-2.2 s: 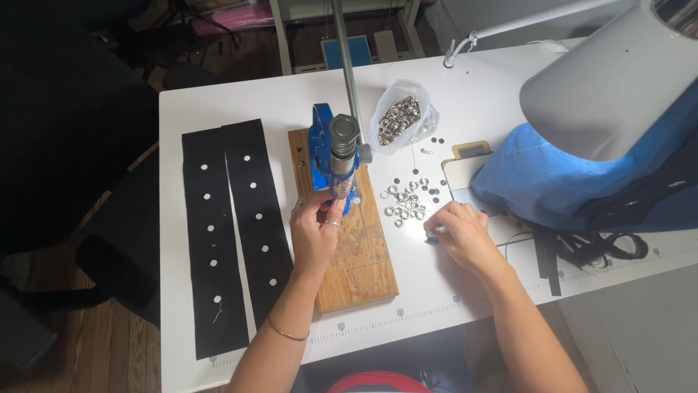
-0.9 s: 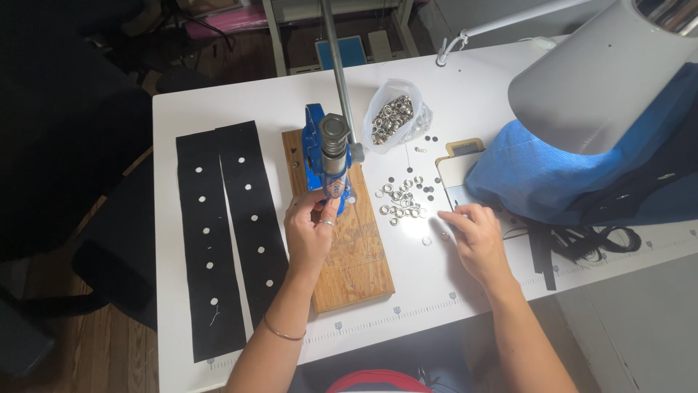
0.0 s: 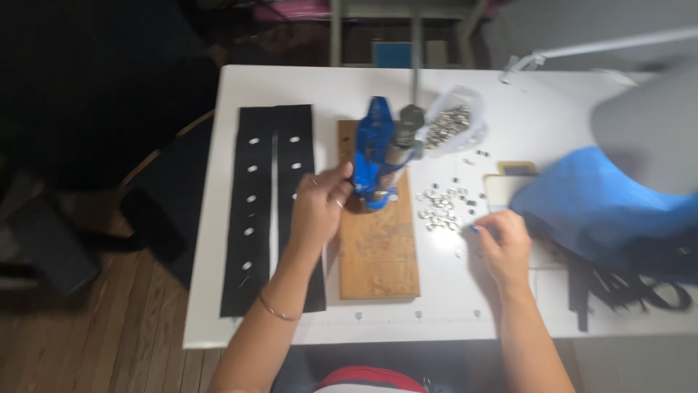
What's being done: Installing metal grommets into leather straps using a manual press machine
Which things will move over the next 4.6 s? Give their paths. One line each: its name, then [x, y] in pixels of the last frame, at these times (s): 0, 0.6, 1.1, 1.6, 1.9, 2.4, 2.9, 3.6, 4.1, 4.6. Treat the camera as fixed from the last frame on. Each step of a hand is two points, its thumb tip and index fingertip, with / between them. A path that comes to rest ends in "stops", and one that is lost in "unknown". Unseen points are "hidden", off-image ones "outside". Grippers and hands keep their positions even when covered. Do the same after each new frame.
left hand: [345, 181]/[345, 164] [249, 187]/[276, 148] [310, 235]/[287, 205] [308, 269]/[283, 246] [312, 274]/[288, 249] [378, 304]/[376, 282] [455, 280]/[460, 254] [475, 288]/[479, 257] [459, 262]/[453, 231] [456, 262]/[454, 232]
right hand: [476, 226]/[477, 225] [481, 224]/[482, 225] [484, 226]/[486, 226] [486, 224]/[486, 222] [487, 223]/[488, 222] [505, 253]/[504, 248] [495, 267]/[485, 262] [492, 301]/[482, 287] [491, 237]/[468, 224] [508, 262]/[499, 250]

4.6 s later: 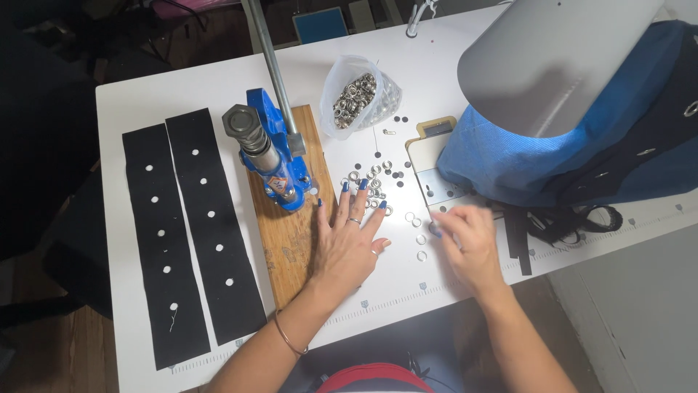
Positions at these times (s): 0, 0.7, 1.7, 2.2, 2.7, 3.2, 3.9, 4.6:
left hand: [388, 241]/[381, 210] [381, 239]/[381, 212] [347, 227]/[334, 194] [348, 226]/[338, 196] [347, 227]/[343, 200] [366, 240]/[361, 217] [358, 234]/[357, 216] [359, 229]/[364, 214]
right hand: [441, 226]/[429, 216] [426, 229]/[423, 221] [364, 183]/[348, 188] [412, 248]/[391, 252] [440, 206]/[417, 206] [416, 227]/[391, 219] [397, 208]/[396, 211] [409, 236]/[401, 235]

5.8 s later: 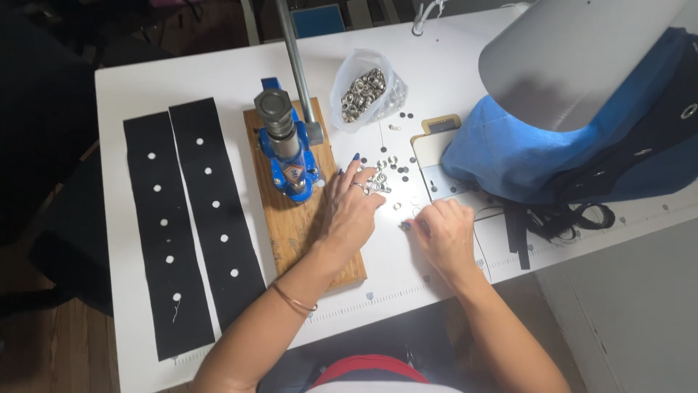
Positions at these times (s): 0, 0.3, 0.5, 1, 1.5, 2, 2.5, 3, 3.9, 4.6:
silver grommet: hidden hidden hidden hidden [376, 201] [385, 221] [417, 242] stops
silver grommet: hidden hidden hidden hidden hidden hidden hidden [366, 188] [399, 246] hidden
left hand: [378, 205]/[381, 206] [384, 231]/[392, 231] [392, 236]/[400, 235] [384, 239]/[399, 232] [367, 226]/[372, 215] [374, 241]/[379, 236] [363, 200]/[360, 187] [358, 196]/[361, 188] [397, 251]/[396, 239] [395, 243]/[408, 223]
right hand: [413, 219]/[421, 223] [425, 202]/[433, 209] [439, 214]/[425, 216] [439, 214]/[415, 212] [467, 222]/[444, 208] [393, 216]/[385, 214] [424, 239]/[425, 238] [442, 253]/[431, 239] [465, 253]/[447, 234] [440, 265]/[418, 252]

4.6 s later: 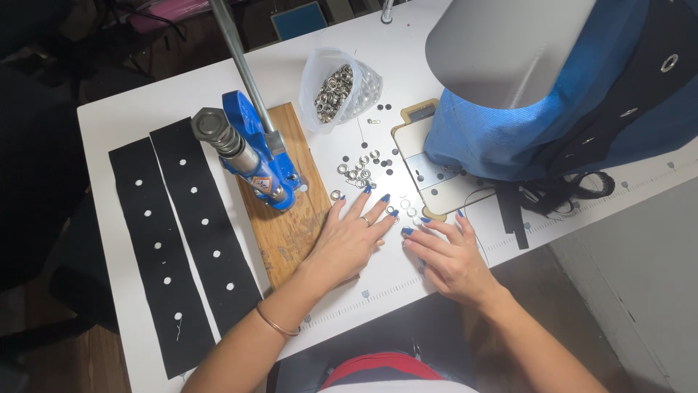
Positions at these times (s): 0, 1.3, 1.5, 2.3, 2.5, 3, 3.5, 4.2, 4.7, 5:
left hand: [381, 239]/[393, 217] [371, 236]/[394, 224] [358, 231]/[382, 211] [312, 223]/[315, 192] [333, 214]/[339, 190] [340, 175]/[346, 172] [342, 175]/[350, 173] [344, 180]/[352, 183] [341, 179]/[351, 179] [338, 177]/[349, 172]
right hand: [431, 256]/[407, 246] [442, 249]/[415, 238] [450, 245]/[424, 222] [394, 173]/[367, 165] [406, 170]/[378, 157] [384, 165]/[379, 164] [392, 166]/[376, 176] [385, 177]/[377, 176] [389, 155]/[386, 160] [371, 182]/[373, 172]

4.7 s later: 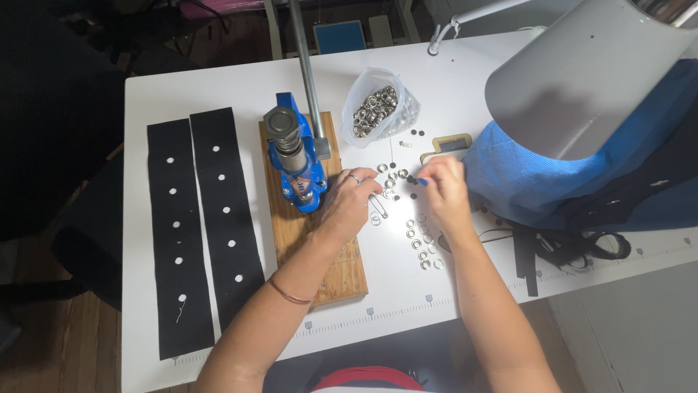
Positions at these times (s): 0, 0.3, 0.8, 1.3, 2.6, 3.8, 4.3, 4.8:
thin metal washer: [375, 219] [375, 219] [375, 219] [375, 219] hidden hidden [399, 267] [406, 265]
large safety pin: [378, 206] [378, 206] hidden hidden [382, 190] [369, 167] stops
left hand: [367, 191]/[377, 193] [364, 189]/[376, 186] [387, 196]/[387, 183] [385, 193]/[387, 190] [375, 236]/[377, 217] [397, 295]/[400, 254] [396, 307]/[402, 270] [395, 305]/[396, 264]
right hand: [419, 176]/[415, 180] [396, 199]/[400, 190] [394, 200]/[402, 189] [394, 199]/[401, 184] [419, 191]/[398, 194] [444, 185]/[418, 174] stops

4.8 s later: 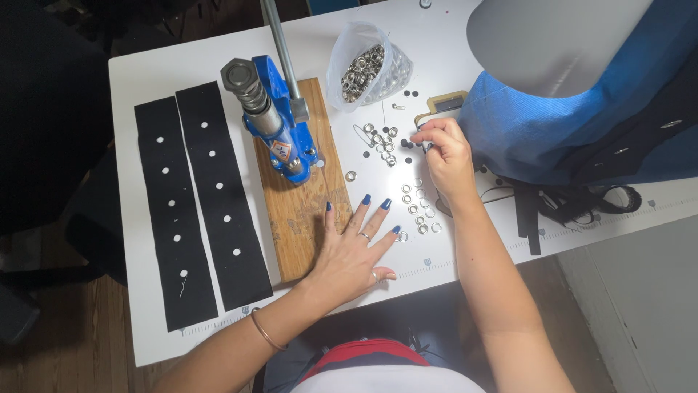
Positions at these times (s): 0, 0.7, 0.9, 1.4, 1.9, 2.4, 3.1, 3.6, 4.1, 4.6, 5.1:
thin metal washer: hidden hidden hidden hidden hidden [381, 186] [382, 177] [398, 215] stops
thin metal washer: hidden hidden hidden hidden hidden hidden hidden [383, 179] [389, 207] stops
left hand: [394, 272]/[394, 232] [393, 263]/[393, 226] [395, 263]/[394, 226] [403, 261]/[402, 225] [395, 196]/[387, 160] [385, 218]/[374, 185] [397, 244]/[396, 211] [382, 181]/[381, 174] [389, 204]/[387, 205] [382, 181]/[387, 174] [387, 175]/[387, 171]
right hand: [437, 148]/[413, 141] [416, 254]/[411, 232] [408, 259]/[406, 235] [411, 262]/[412, 243] [427, 255]/[421, 247] [436, 197]/[406, 191] [420, 171]/[397, 173] [449, 170]/[424, 166] stops

